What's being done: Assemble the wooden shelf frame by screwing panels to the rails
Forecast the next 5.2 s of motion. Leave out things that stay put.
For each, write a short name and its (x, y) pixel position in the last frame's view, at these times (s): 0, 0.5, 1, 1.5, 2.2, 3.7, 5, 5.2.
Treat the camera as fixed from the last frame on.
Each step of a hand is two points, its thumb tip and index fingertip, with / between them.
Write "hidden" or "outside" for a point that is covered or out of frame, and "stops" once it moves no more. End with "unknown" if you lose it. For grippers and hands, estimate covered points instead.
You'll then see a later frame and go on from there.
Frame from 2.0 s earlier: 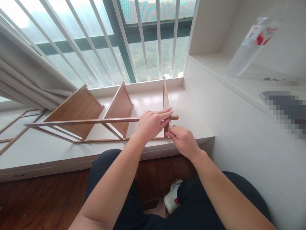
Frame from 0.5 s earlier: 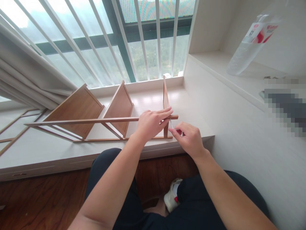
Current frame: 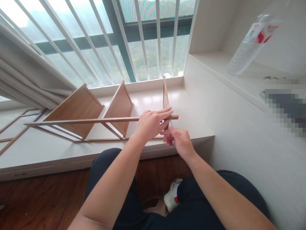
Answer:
right hand: (170, 126)/(162, 138) (169, 128)/(162, 136) (168, 131)/(170, 132) (169, 134)/(173, 127) (173, 134)/(168, 133) (169, 129)/(169, 131) (173, 126)/(171, 135) (173, 126)/(171, 135)

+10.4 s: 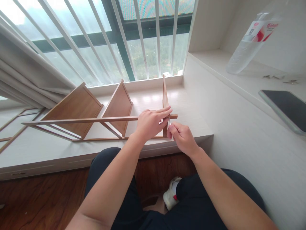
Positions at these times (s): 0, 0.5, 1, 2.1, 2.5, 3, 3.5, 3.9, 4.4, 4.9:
silver hex key: (170, 123) (170, 123) (171, 124) (169, 123) (164, 127) (170, 126) stops
right hand: (170, 125)/(171, 137) (169, 128)/(177, 132) (169, 129)/(175, 135) (169, 126)/(164, 131) (165, 133)/(161, 137) (169, 133)/(171, 138) (166, 132)/(169, 136) (165, 132)/(169, 137) (166, 132)/(171, 138) (168, 131)/(176, 138)

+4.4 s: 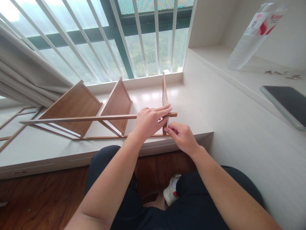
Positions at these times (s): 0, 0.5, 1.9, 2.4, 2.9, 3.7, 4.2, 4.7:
silver hex key: (168, 122) (169, 122) (170, 122) (170, 123) (170, 121) (163, 126) (170, 120) (172, 121)
right hand: (165, 129)/(170, 135) (168, 128)/(176, 136) (168, 124)/(173, 132) (166, 126)/(171, 132) (166, 125)/(165, 137) (163, 132)/(162, 145) (171, 126)/(169, 136) (173, 124)/(172, 136)

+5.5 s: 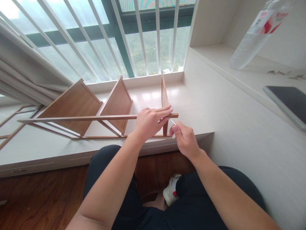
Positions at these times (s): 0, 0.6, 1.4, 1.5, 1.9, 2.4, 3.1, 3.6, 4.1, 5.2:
right hand: (173, 127)/(173, 136) (168, 130)/(171, 139) (167, 132)/(173, 140) (167, 132)/(173, 140) (168, 132)/(173, 139) (169, 131)/(174, 138) (175, 127)/(177, 133) (174, 130)/(178, 137) (171, 129)/(174, 135) (171, 130)/(174, 135)

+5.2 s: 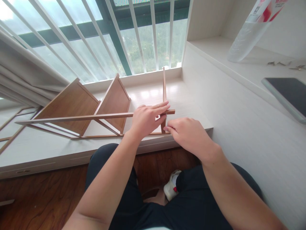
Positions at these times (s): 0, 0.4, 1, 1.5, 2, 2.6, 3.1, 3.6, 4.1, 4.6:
right hand: (167, 127)/(170, 132) (165, 127)/(168, 131) (168, 124)/(172, 132) (165, 123)/(174, 132) (165, 120)/(156, 134) (166, 122)/(168, 138) (162, 126)/(174, 137) (163, 126)/(173, 136) (166, 125)/(176, 135) (164, 123)/(171, 132)

